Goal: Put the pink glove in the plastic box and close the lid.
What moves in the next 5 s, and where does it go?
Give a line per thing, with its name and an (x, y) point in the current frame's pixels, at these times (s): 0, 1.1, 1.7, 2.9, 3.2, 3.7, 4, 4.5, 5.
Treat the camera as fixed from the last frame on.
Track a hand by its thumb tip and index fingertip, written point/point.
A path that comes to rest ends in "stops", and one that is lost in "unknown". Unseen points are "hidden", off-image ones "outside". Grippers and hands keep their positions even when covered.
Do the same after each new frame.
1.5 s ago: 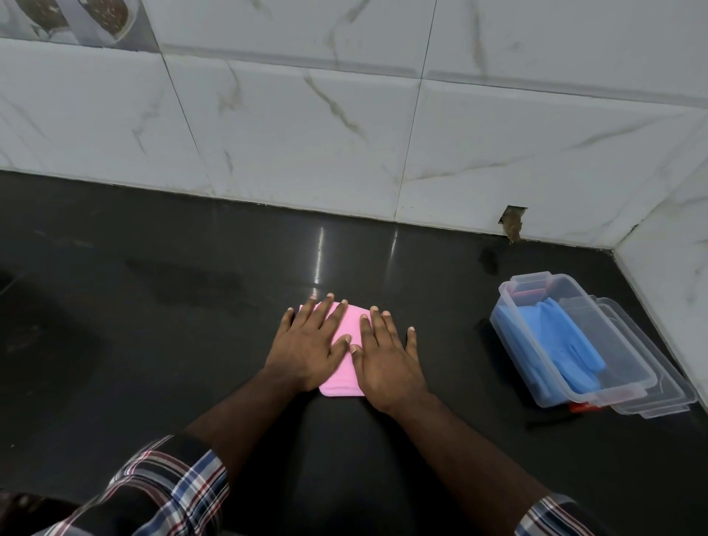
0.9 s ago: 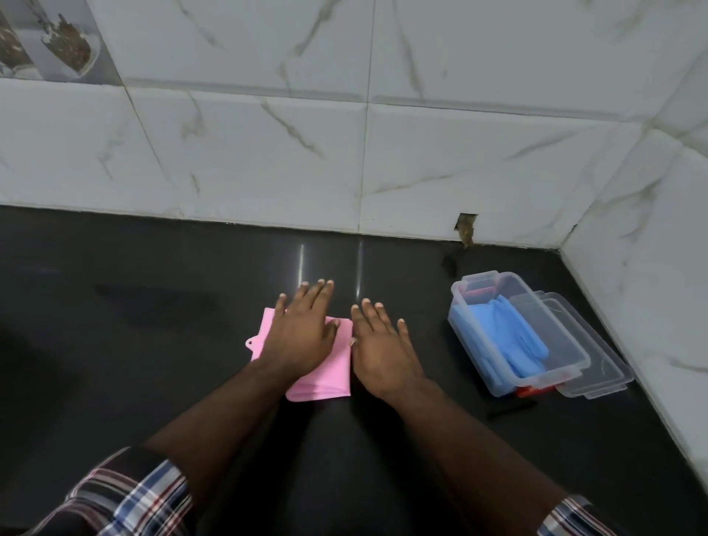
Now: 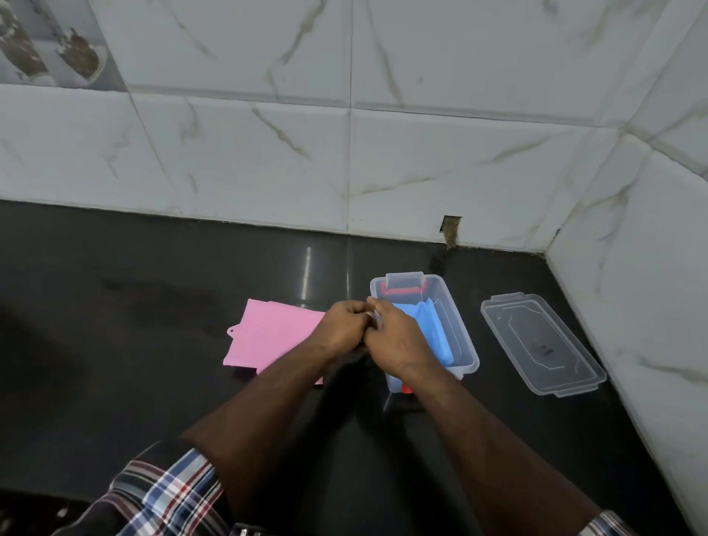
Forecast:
pink rubber glove: (274, 335) (264, 326) (265, 299) (394, 310) (397, 320) (349, 318) (345, 319) (355, 323) (356, 329)
clear plastic box with red handles: (425, 329) (359, 332) stops
left hand: (369, 323)/(386, 325) (285, 359)/(285, 327) (254, 275)/(271, 271) (375, 304)/(383, 294) (382, 309)/(377, 296) (338, 303)/(343, 282) (343, 304)/(344, 288) (339, 319)/(350, 295) (336, 324)/(345, 300)
right hand: (372, 322)/(369, 297) (288, 345)/(305, 329) (291, 262)/(305, 256) (407, 306)/(421, 283) (406, 312)/(418, 293) (367, 314)/(392, 276) (359, 311)/(378, 290) (379, 332)/(374, 312) (378, 338)/(381, 327)

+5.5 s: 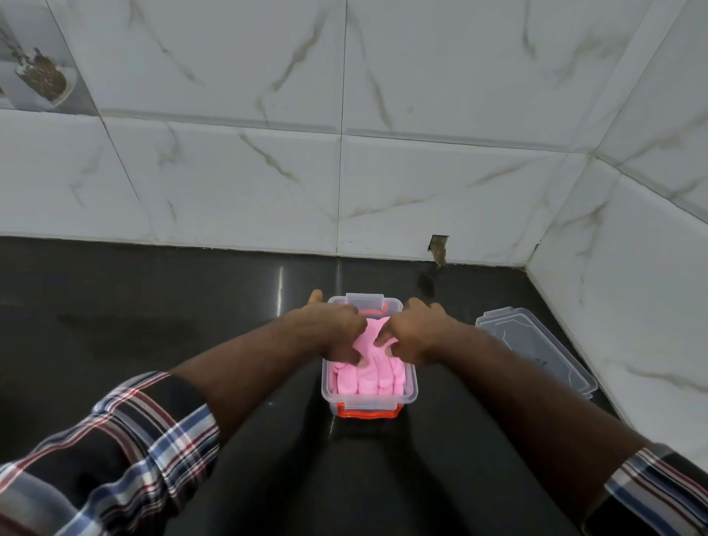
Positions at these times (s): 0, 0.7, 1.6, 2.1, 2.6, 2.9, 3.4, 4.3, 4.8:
pink rubber glove: (370, 360) (367, 356) (354, 358) (343, 357) (338, 342) (337, 345) (357, 348) (348, 341) (348, 341)
clear plastic box with red handles: (368, 362) (368, 362) (368, 362) (346, 362) (340, 354) stops
clear plastic lid: (538, 349) (538, 349) (538, 349) (538, 349) (538, 349) (538, 349) (538, 349) (504, 358) (494, 372)
left hand: (363, 358)/(357, 332) (369, 376)/(353, 342) (326, 332)/(343, 342) (315, 352)/(334, 362) (310, 363)/(317, 329) (310, 365)/(311, 329) (359, 330)/(351, 310) (460, 364)/(453, 351) (450, 361)/(440, 348)
right hand: (386, 350)/(373, 338) (375, 381)/(374, 351) (367, 347)/(363, 340) (361, 345)/(357, 345) (357, 350)/(351, 320) (360, 363)/(356, 334) (369, 333)/(365, 318) (482, 386)/(481, 400) (539, 383)/(548, 381)

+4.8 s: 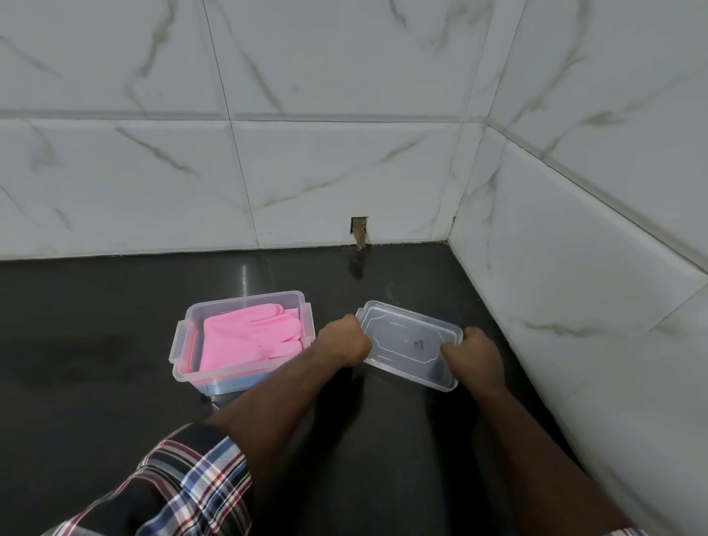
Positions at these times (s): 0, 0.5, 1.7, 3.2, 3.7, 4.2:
clear plastic box with red handles: (243, 344) (243, 344) (243, 344) (243, 344) (249, 337) (256, 280)
clear plastic lid: (409, 345) (371, 279) (240, 329) (238, 329) (242, 322) (250, 266)
left hand: (359, 339)/(354, 328) (285, 243)/(296, 255) (176, 329)/(183, 307) (231, 332)/(231, 306) (218, 368)/(228, 356) (234, 293)/(243, 272)
right hand: (446, 349)/(458, 346) (439, 264)/(424, 268) (299, 303)/(294, 281) (256, 329)/(252, 309) (280, 388)/(272, 359) (272, 294)/(265, 276)

